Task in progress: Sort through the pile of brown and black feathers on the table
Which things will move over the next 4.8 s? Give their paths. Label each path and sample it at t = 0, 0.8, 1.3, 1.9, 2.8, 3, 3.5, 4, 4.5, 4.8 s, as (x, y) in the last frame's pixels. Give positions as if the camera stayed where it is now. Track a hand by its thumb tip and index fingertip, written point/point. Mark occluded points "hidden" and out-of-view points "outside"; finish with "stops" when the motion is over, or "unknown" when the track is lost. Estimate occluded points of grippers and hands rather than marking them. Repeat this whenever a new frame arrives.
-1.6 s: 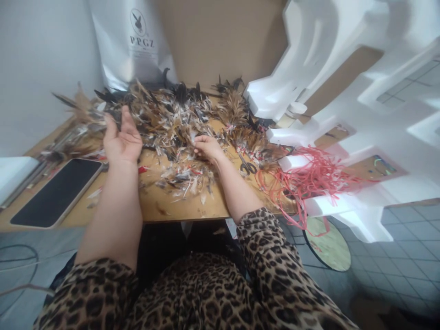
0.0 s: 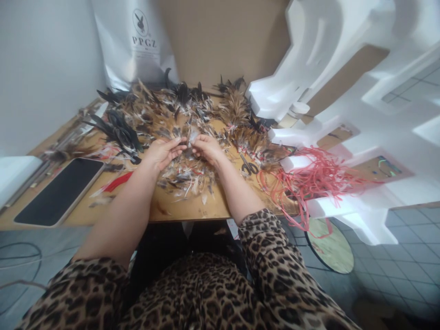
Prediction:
left hand: (182, 139)/(183, 139) (177, 137)/(176, 137) (186, 143)/(186, 144) (187, 144)/(186, 146) (187, 144)/(187, 147) (187, 144)/(187, 147) (191, 152)/(190, 155) stops
right hand: (189, 141)/(195, 143) (194, 137)/(198, 139) (190, 136)/(192, 140) (188, 139)/(190, 141) (186, 139)/(191, 142) (186, 139)/(190, 144) (188, 146)/(191, 148) (182, 149)/(189, 150) (185, 145)/(191, 153) (183, 148)/(190, 153)

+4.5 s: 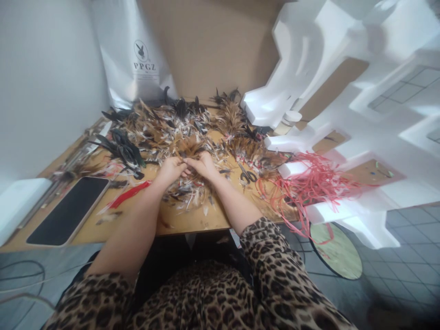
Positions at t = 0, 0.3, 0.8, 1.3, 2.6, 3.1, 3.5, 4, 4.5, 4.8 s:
bunch of brown feathers: (187, 148) (186, 148) (189, 147) (189, 148) (183, 145) (164, 139) (165, 140) (165, 140) (174, 145) (178, 149)
short red string: hidden hidden hidden hidden hidden hidden hidden (200, 180) (189, 157) (192, 158)
left hand: (192, 166)/(191, 167) (191, 168)/(191, 170) (191, 167)/(189, 168) (191, 163)/(189, 167) (187, 159)/(187, 164) (172, 149)/(173, 150) (175, 150)/(176, 152) (175, 150)/(177, 152) (182, 159)/(184, 159) (185, 162)/(185, 164)
right hand: (185, 159)/(191, 166) (183, 163)/(190, 167) (187, 160)/(190, 163) (187, 158)/(191, 162) (189, 151)/(189, 158) (190, 171)/(189, 172) (201, 185)/(201, 184) (200, 178)/(201, 179) (192, 155)/(197, 157) (198, 153)/(201, 155)

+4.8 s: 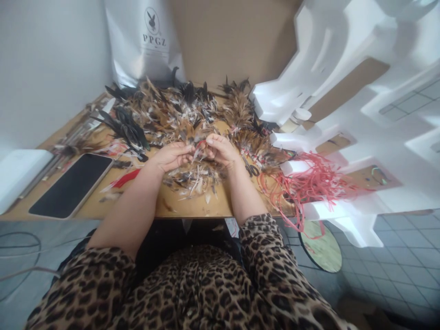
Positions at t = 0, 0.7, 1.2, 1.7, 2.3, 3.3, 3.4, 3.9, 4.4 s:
bunch of brown feathers: (186, 134) (183, 130) (187, 132) (182, 126) (187, 131) (187, 139) (191, 139) (193, 142) (213, 151)
left hand: (192, 149)/(192, 151) (188, 146)/(190, 147) (191, 149)/(191, 151) (187, 140)/(188, 142) (192, 147)/(193, 148) (196, 159)/(193, 160) (197, 165)/(195, 166) (200, 167)/(196, 168) (205, 157)/(201, 162)
right hand: (207, 141)/(209, 143) (211, 139)/(211, 141) (205, 141)/(205, 143) (205, 143)/(206, 145) (202, 145)/(204, 147) (193, 155)/(193, 158) (192, 156)/(192, 159) (197, 154)/(196, 157) (205, 152)/(209, 150)

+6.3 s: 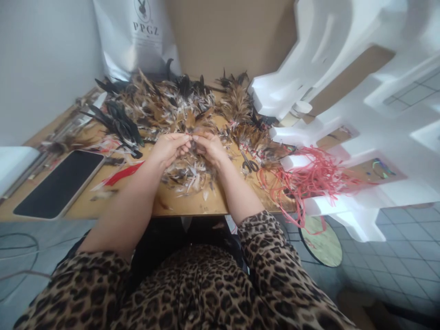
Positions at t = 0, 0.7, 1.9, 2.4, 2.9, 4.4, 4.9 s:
left hand: (191, 139)/(191, 142) (190, 151)/(189, 153) (194, 148)/(194, 147) (194, 145)/(193, 146) (192, 138)/(194, 139) (192, 138)/(190, 135) (189, 139)/(187, 138)
right hand: (191, 137)/(193, 139) (191, 147)/(191, 151) (198, 134)/(203, 138) (196, 134)/(201, 140) (191, 140)/(200, 145) (191, 139)/(195, 144) (189, 146)/(190, 150)

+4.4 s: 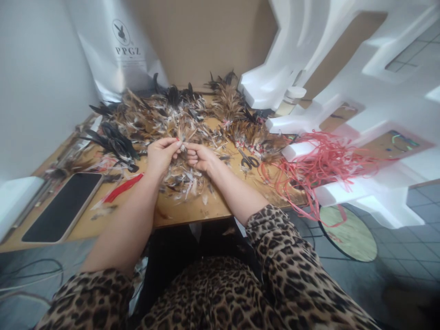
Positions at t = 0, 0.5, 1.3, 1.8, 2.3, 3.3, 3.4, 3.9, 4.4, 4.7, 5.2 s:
left hand: (182, 143)/(181, 141) (180, 145)/(179, 144) (185, 154)/(180, 151) (185, 155)/(184, 152) (183, 152)/(181, 150) (180, 151)/(179, 148) (180, 151)/(179, 149) (182, 152)/(181, 151) (179, 153)/(177, 150) (183, 154)/(180, 149) (184, 155)/(182, 148)
right hand: (183, 145)/(188, 149) (181, 152)/(183, 156) (186, 153)/(190, 157) (181, 148)/(187, 155) (184, 143)/(184, 147) (184, 149)/(184, 152) (184, 149)/(184, 150) (186, 150)/(184, 152) (184, 153)/(183, 154) (186, 149)/(184, 151) (186, 155)/(184, 156)

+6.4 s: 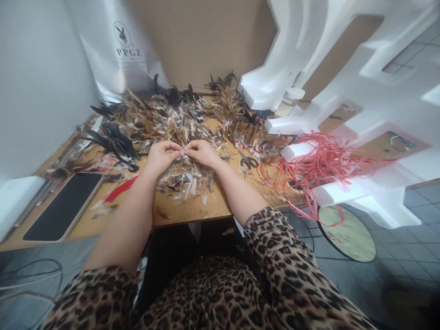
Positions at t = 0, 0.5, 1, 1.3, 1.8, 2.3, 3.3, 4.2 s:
bunch of brown feathers: (182, 138) (183, 138) (185, 141) (185, 150) (189, 158) (188, 158) (181, 140) (171, 128)
left hand: (183, 153)/(181, 150) (182, 155)/(181, 152) (182, 152)/(178, 151) (179, 151)/(175, 149) (181, 152)/(176, 151) (180, 150)/(179, 149) (177, 146)/(175, 147) (166, 137)/(160, 136)
right hand: (185, 152)/(184, 153) (189, 153)/(188, 154) (195, 150)/(194, 151) (196, 147)/(195, 148) (189, 153)/(188, 151) (187, 150)/(188, 151) (189, 151)/(190, 152) (188, 139)/(191, 142)

